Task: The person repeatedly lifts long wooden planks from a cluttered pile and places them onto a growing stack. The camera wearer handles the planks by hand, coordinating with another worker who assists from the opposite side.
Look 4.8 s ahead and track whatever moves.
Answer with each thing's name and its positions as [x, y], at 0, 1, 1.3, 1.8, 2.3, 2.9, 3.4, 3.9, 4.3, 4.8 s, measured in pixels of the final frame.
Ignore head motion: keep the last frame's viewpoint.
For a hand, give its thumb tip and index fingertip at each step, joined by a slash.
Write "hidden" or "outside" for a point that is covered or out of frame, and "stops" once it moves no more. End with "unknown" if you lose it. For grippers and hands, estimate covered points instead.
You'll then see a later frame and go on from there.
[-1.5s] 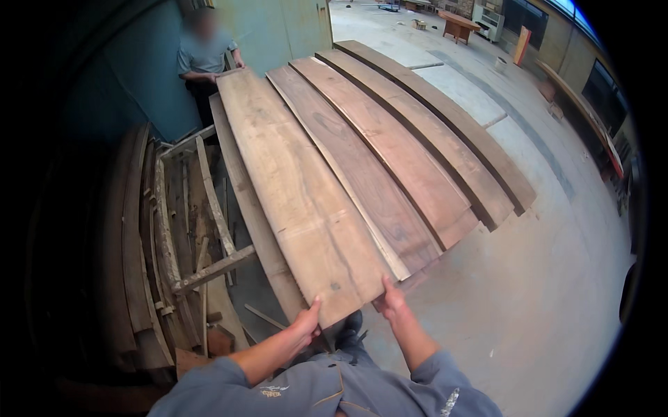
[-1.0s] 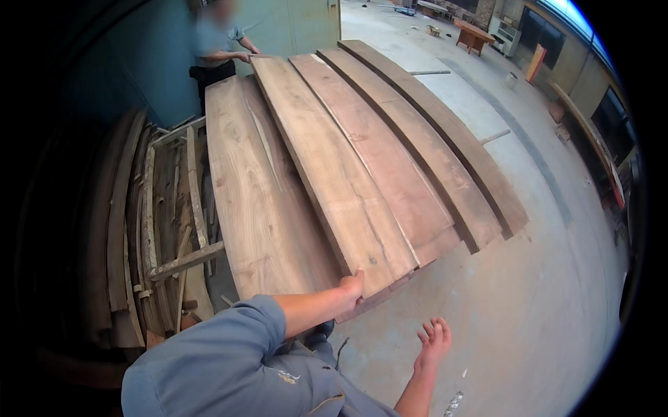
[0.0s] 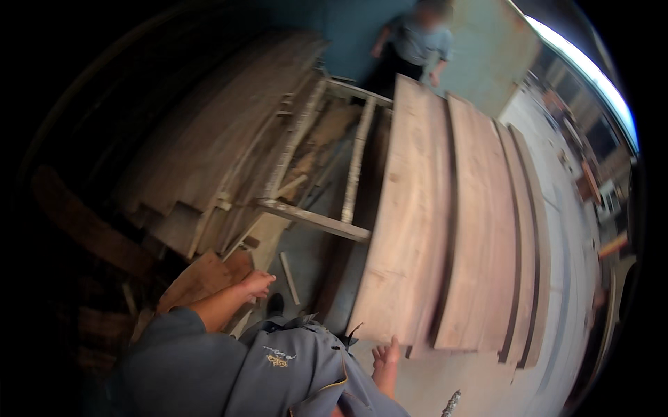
narrow reddish-brown plank: [230, 130] [222, 130] [245, 128] [356, 196] [457, 244] [508, 260] [520, 257] stops
dark gray-brown rough-edged plank: hidden hidden hidden hidden hidden hidden hidden [221, 117] [183, 132] [194, 124]
left hand: [278, 276]/[277, 279] [154, 195]/[161, 205] [176, 219]/[188, 226] [313, 308]/[323, 318] [441, 359]/[443, 368] [339, 284]/[334, 284] [298, 290]/[296, 292] [227, 268]/[228, 272] [133, 214]/[136, 221] [131, 194]/[135, 207]
right hand: [396, 339]/[393, 342] [358, 307]/[377, 297] [360, 320]/[374, 316] [356, 308]/[347, 308] [465, 348]/[457, 347] [506, 368]/[499, 367] [520, 377]/[517, 374] [473, 364]/[477, 363] [443, 340]/[455, 337] [437, 344]/[449, 341]

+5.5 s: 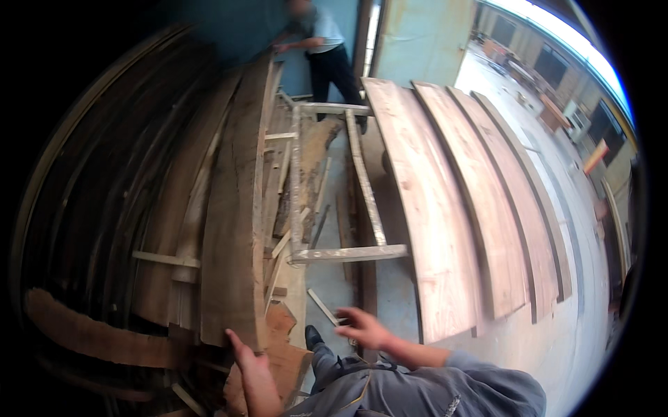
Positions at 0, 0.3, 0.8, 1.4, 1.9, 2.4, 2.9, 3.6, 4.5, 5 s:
dark gray-brown rough-edged plank: [235, 198] [345, 224] [463, 245] [493, 240] [507, 240] [509, 224] [505, 211] [510, 220] stops
wide plank with swirling grain: [193, 203] [193, 203] [193, 203] [193, 203] [193, 203] [193, 203] [193, 203] [228, 188] [257, 161] [277, 159]
left hand: [227, 330]/[238, 324] [352, 331]/[366, 323] [465, 342]/[473, 351] [504, 328]/[488, 319] [494, 348]/[487, 343] [412, 337]/[406, 335] [346, 346]/[345, 350] [204, 279]/[209, 285] [254, 268]/[270, 266] [281, 269]/[300, 274]
right hand: [342, 329]/[342, 311] [377, 338]/[374, 326] [480, 333]/[477, 329] [528, 337]/[526, 337] [537, 337]/[529, 338] [525, 347]/[514, 343] [526, 340]/[518, 338] [487, 306]/[490, 301] [346, 279]/[349, 269] [324, 257]/[319, 263]

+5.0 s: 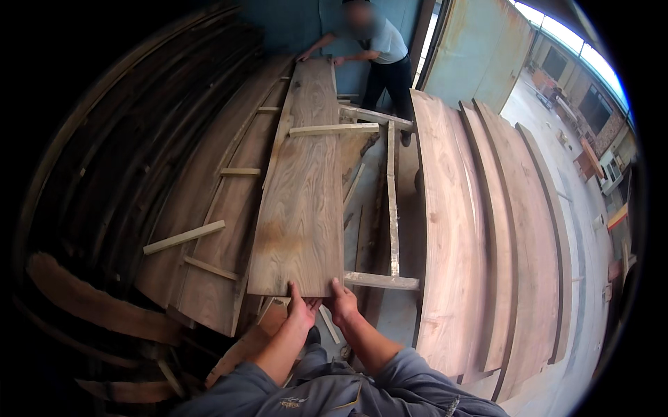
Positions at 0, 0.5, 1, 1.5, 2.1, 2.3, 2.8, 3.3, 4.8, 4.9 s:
wide plank with swirling grain: [305, 177] [320, 193] [361, 224] [393, 235] [489, 271] [507, 267] [537, 260] [549, 265] hidden hidden
long brown plank with pale edge: [198, 182] [198, 182] [198, 182] [198, 182] [198, 182] [198, 182] [198, 182] [198, 182] [190, 207] [189, 207]
left hand: [290, 282]/[308, 287] [269, 302]/[280, 300] [283, 320]/[271, 304] [295, 332]/[283, 310] [442, 367]/[442, 363] [491, 367]/[486, 365] [531, 354]/[522, 358] [549, 361]/[536, 363] [157, 297]/[162, 305] [157, 296]/[163, 304]
right hand: [336, 279]/[330, 282] [340, 313]/[334, 315] [343, 323]/[328, 320] [363, 329]/[345, 326] [493, 354]/[485, 359] [524, 352]/[517, 355] [551, 346]/[544, 344] [562, 349]/[557, 347] [373, 322]/[374, 317] [373, 323]/[374, 319]

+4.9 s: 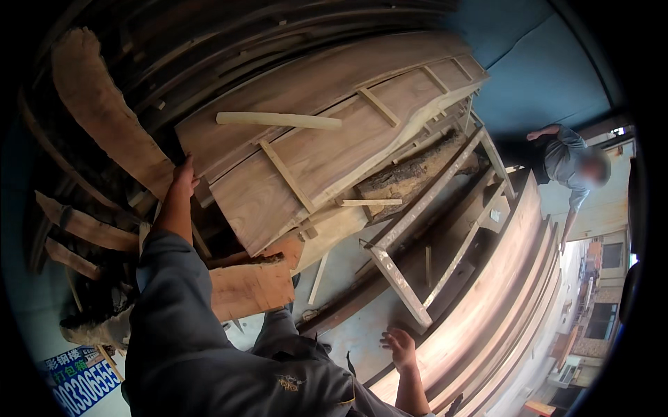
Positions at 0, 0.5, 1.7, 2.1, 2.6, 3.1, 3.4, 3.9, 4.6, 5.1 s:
long brown plank with pale edge: [303, 92] [312, 90] [335, 95] [392, 167] [404, 202] [429, 243] [447, 286] [466, 364] [489, 395] [494, 402]
pale wooden spacer stick: [280, 120] [280, 120] [393, 212] [420, 265] [409, 295] [438, 321] [460, 351] [468, 416] outside outside
left hand: [191, 153]/[189, 163] [195, 144]/[199, 149] [205, 177]/[211, 180] [260, 278]/[270, 274] [291, 319]/[297, 314] [321, 349]/[326, 352] [332, 340]/[328, 338] [400, 413]/[389, 408] outside outside
right hand: [389, 337]/[389, 331] [383, 324]/[383, 319] [378, 268]/[382, 273] [371, 300]/[374, 297] [355, 305]/[359, 303] [384, 338]/[392, 333] [409, 375]/[417, 370] outside outside outside

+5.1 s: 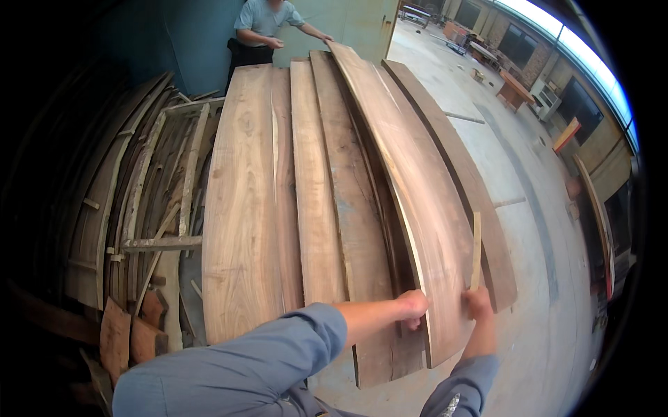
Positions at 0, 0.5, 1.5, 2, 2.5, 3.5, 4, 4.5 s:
long brown plank with pale edge: [417, 188] [93, 156] [93, 156] [93, 156] [93, 156] [93, 156] hidden hidden
brown plank with orange stain: hidden hidden [76, 191] [78, 183] [86, 186] [341, 180] [393, 183] [415, 192]
pale wooden spacer stick: [476, 255] [508, 201] [161, 212] hidden hidden hidden hidden hidden
left hand: [434, 298]/[420, 311] [252, 297]/[253, 296] [69, 269]/[72, 276] [65, 265]/[68, 270] [84, 278]/[87, 283] [170, 327]/[173, 328] [146, 352]/[148, 356] [147, 343]/[147, 344]
right hand: [470, 295]/[472, 292] [476, 275]/[483, 267] [160, 225]/[163, 210] [161, 258]/[164, 246] [102, 282]/[110, 273] [453, 289]/[450, 294] [483, 299]/[481, 299] [477, 299]/[471, 300]

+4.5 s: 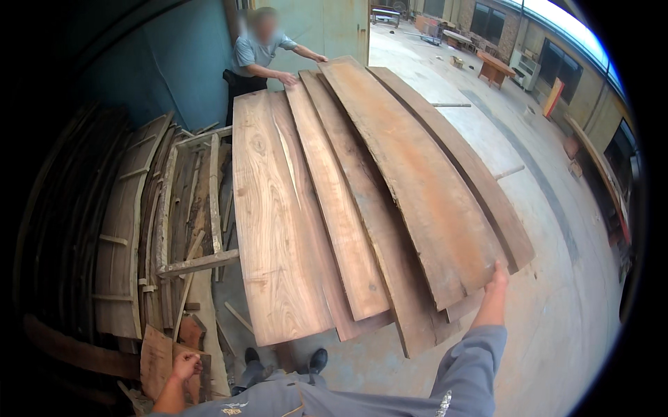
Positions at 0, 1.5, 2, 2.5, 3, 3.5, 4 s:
brown plank with orange stain: [423, 177] [315, 153] stops
plank with wavy cream edge: [123, 224] [123, 224] [123, 224] [123, 224] [123, 224] [123, 224] [121, 252]
pair of wooden spacer sticks: [113, 269] [113, 269] [106, 291] [109, 244] [104, 273] [152, 308] [140, 277]
left hand: [197, 356]/[197, 357] [131, 335]/[144, 338] [124, 330]/[136, 332] [129, 331]/[139, 335] [128, 330]/[140, 337] [133, 335]/[142, 338] [130, 335]/[141, 338]
right hand: [498, 258]/[493, 262] [159, 310]/[164, 306] [130, 287]/[128, 281] [131, 243]/[128, 232] [144, 291]/[146, 283] [221, 332]/[229, 334] [200, 327]/[212, 321]

